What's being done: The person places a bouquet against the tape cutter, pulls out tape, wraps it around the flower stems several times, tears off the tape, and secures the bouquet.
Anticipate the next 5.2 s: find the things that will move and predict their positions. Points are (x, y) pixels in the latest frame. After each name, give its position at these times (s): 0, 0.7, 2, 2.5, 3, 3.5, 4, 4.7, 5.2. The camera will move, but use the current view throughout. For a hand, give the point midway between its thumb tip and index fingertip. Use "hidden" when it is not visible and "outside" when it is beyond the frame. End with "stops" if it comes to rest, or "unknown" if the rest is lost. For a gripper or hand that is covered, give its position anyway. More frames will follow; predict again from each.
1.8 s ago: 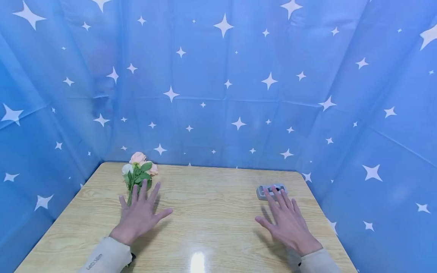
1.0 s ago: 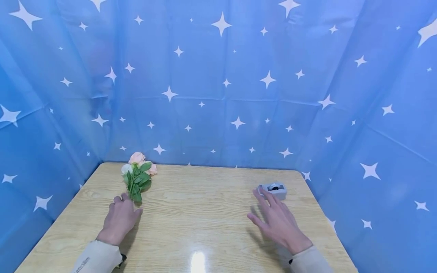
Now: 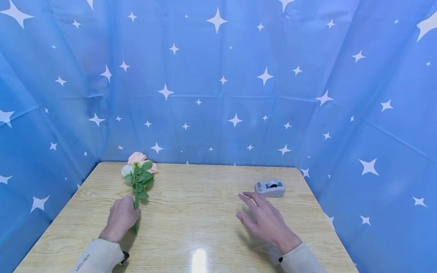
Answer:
bouquet of pink and white roses: (139, 177) (151, 173) (198, 178) (204, 179) (210, 179) (217, 177) (221, 178) stops
left hand: (140, 213) (155, 212) (199, 216) (207, 216) (212, 213) (220, 212) (228, 210) (234, 213) (232, 209)
right hand: (244, 204) (237, 205) (230, 205) (239, 200) (249, 196) (256, 194) (263, 192) (270, 190) (272, 187)

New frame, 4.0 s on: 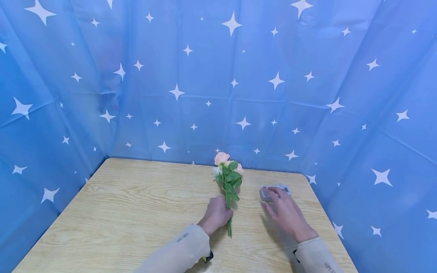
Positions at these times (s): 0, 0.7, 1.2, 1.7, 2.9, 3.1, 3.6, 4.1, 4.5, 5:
grey tape dispenser: (277, 191) (277, 191) (277, 191) (273, 195) (273, 209) stops
left hand: (233, 213) (239, 215) (238, 212) (245, 205) (270, 206) stops
right hand: (269, 196) (276, 195) (278, 192) (280, 193) (277, 211) stops

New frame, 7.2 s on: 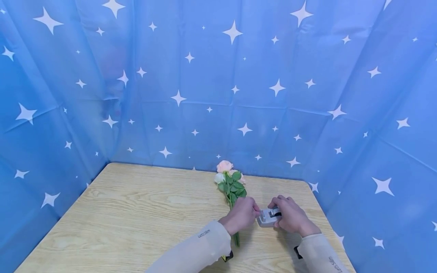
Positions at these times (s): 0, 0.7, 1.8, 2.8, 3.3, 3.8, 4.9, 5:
left hand: (265, 215) (258, 215) (249, 215) (244, 216) (239, 215) (236, 216) (236, 221) (236, 222)

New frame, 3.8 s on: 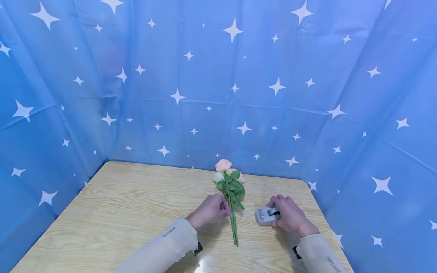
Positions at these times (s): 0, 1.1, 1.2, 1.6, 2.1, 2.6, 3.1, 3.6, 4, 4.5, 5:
left hand: (235, 215) (235, 220) (235, 221) (236, 221) (237, 220) (233, 216) (238, 225) (241, 227) (240, 226) (241, 225) (244, 222)
right hand: (275, 216) (275, 216) (275, 216) (275, 216) (275, 216) (275, 216) (275, 216) (275, 216) (275, 215) (263, 217) (245, 229)

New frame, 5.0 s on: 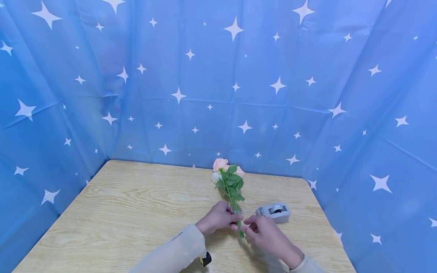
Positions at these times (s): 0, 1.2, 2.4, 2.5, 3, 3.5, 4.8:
bouquet of pink and white roses: (229, 184) (235, 178) stops
left hand: (246, 220) (247, 210) (249, 211) (249, 210) stops

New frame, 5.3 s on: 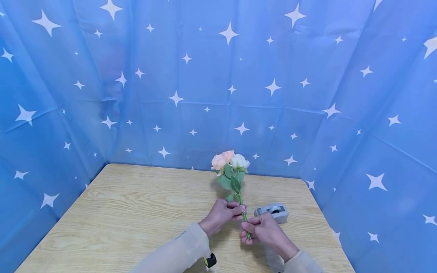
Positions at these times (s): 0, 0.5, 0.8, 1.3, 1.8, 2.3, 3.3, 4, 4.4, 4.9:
bouquet of pink and white roses: (233, 180) (234, 179) (234, 179) (234, 180) (234, 179) (234, 179) (237, 179) (239, 177) (242, 177) (238, 179)

